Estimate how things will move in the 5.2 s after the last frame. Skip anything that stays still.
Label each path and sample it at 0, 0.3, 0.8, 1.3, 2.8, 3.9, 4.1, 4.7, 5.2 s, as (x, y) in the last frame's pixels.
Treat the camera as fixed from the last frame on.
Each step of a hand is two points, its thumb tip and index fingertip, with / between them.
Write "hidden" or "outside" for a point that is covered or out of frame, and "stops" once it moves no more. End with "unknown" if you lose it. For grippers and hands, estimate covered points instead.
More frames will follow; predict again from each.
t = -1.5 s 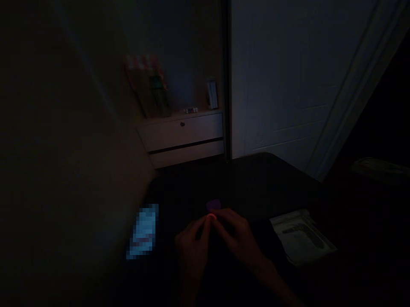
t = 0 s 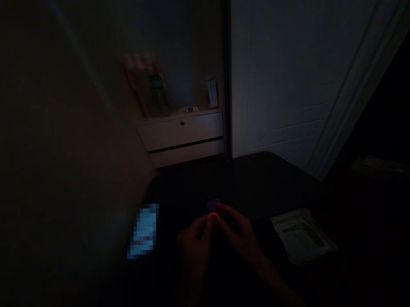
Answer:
small orange clay lump: (213, 217) (213, 218) (212, 214) (211, 217) (212, 217) (215, 216) (213, 216) (221, 212) (220, 215)
right hand: (217, 218)/(213, 209) (218, 219)/(212, 215) (216, 220)/(213, 212) (214, 222)/(209, 211) (215, 222)/(208, 210) (218, 219)/(212, 211) (219, 220)/(211, 211) (224, 213)/(220, 209) (220, 214)/(217, 212)

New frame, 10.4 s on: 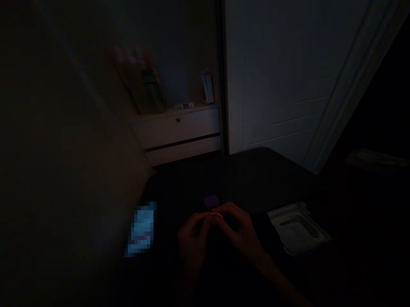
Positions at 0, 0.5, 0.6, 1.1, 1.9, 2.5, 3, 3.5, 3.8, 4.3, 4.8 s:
right hand: (214, 216)/(212, 214) (215, 218)/(207, 208) (215, 219)/(206, 208) (214, 217)/(210, 209) (214, 219)/(209, 208) (218, 217)/(210, 210) (217, 216)/(210, 209) (217, 216)/(210, 208) (219, 215)/(212, 206) (215, 215)/(212, 213) (219, 214)/(214, 205)

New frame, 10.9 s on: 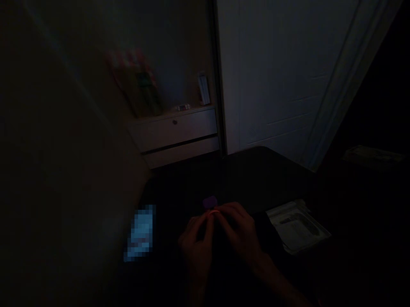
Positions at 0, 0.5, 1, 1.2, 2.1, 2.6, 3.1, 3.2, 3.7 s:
small orange clay lump: (214, 213) (213, 214) (209, 215) (209, 224) (209, 220) (203, 228) (199, 241) stops
left hand: (211, 218)/(213, 213) (211, 218)/(213, 214) (207, 217)/(207, 214) (207, 221)/(206, 215) (206, 220)/(204, 217) (187, 211)/(206, 199) (182, 213)/(199, 199) (181, 213)/(198, 198) (180, 214)/(196, 199)
right hand: (218, 215)/(213, 210) (219, 215)/(211, 209) (216, 224)/(209, 211) (217, 224)/(210, 220) (212, 222)/(206, 214) (207, 235)/(201, 224) (207, 239)/(200, 233) (209, 237)/(202, 232) (202, 246)/(196, 239)

